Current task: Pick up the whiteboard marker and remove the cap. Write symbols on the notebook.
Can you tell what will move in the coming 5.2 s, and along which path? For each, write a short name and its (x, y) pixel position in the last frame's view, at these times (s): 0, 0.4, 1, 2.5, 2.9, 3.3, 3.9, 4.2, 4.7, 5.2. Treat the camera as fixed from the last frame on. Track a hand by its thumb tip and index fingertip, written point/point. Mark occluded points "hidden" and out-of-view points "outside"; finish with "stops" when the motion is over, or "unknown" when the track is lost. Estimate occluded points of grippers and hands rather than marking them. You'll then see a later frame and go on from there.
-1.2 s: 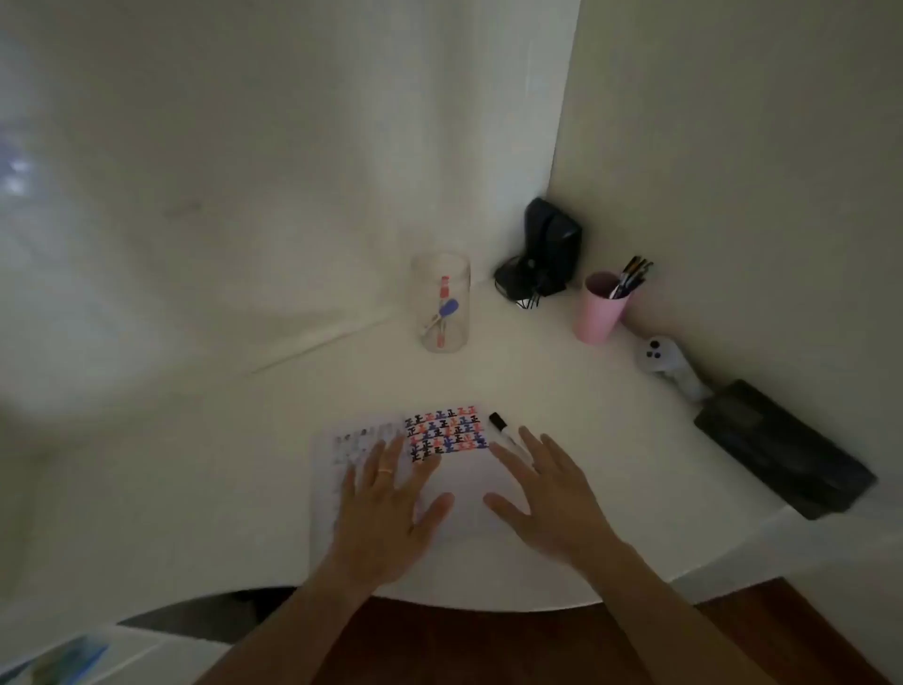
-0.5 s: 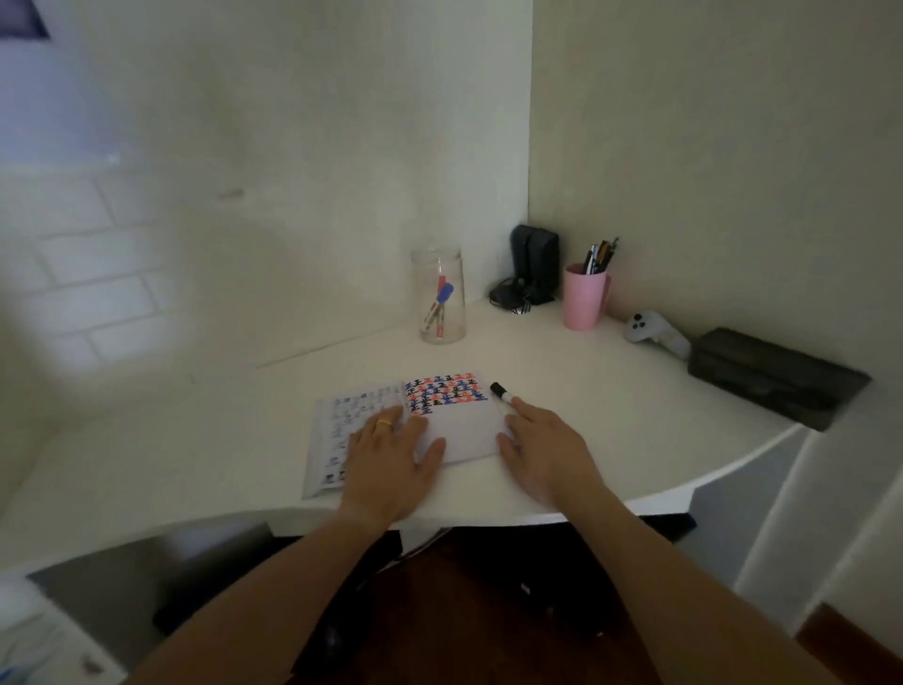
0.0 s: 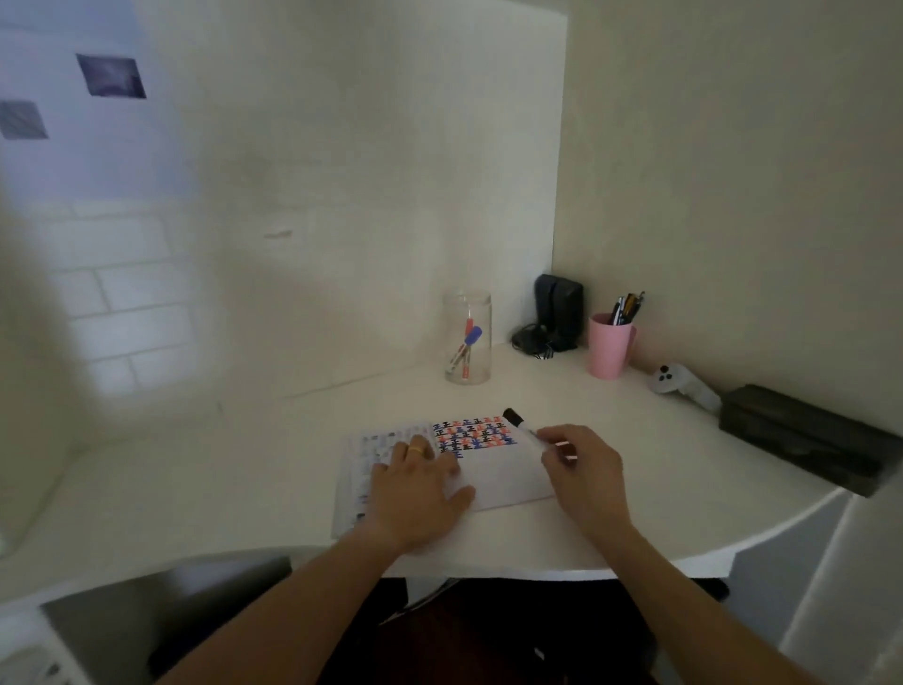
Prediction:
black whiteboard marker: (535, 438) (483, 395) (495, 395) (545, 376) (523, 415) (525, 425) stops
black marker cap: (512, 417) (453, 389) (455, 409) (447, 421) (449, 434) stops
left hand: (469, 489)/(452, 473) (453, 422)/(438, 416) (454, 399)/(450, 400) (448, 415)/(450, 415) (450, 432)/(454, 430) stops
right hand: (550, 455)/(539, 440) (473, 390)/(475, 379) (470, 383)/(462, 392) (505, 370)/(496, 370) (470, 430)/(469, 430) (474, 437)/(473, 436) (475, 440)/(473, 440) stops

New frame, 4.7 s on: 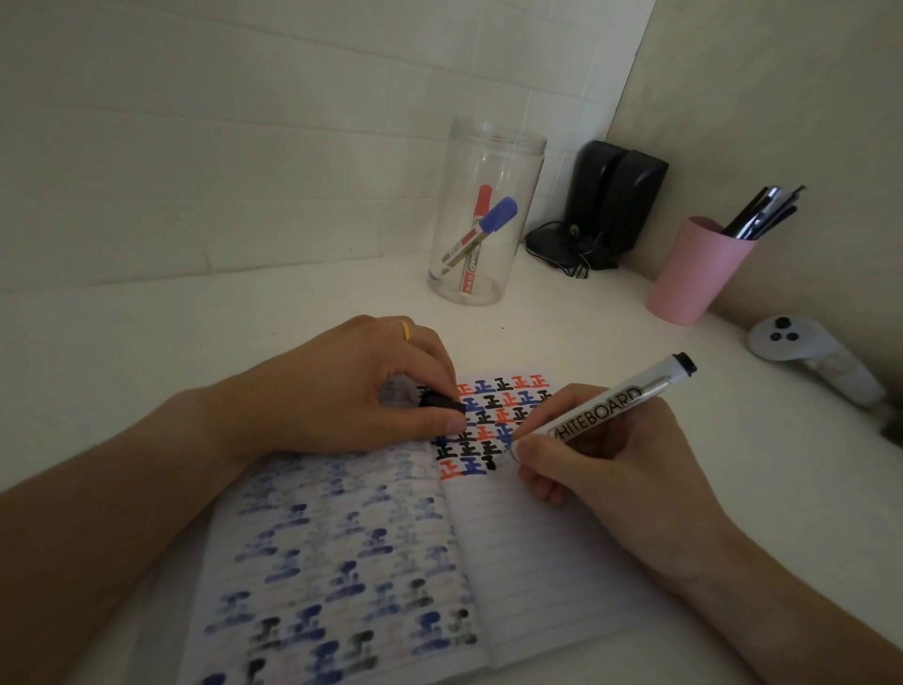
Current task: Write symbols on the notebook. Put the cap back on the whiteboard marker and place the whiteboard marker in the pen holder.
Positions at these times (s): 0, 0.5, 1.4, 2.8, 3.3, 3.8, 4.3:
black whiteboard marker: (598, 410) (600, 405) (587, 323) (550, 343) (535, 360) outside (499, 207)
black marker cap: (442, 403) (441, 403) (430, 315) (462, 338) (550, 408) outside (494, 222)
left hand: (468, 425)/(471, 410) (468, 422)/(470, 410) (447, 326)/(463, 308) (452, 319)/(460, 349) (401, 290)/(391, 306) (384, 289)/(390, 300) (394, 293)/(400, 291)
right hand: (519, 442)/(520, 445) (526, 442)/(531, 447) (574, 300)/(553, 289) (538, 342)/(518, 325) (537, 324)/(536, 296) outside (523, 112)/(522, 100)

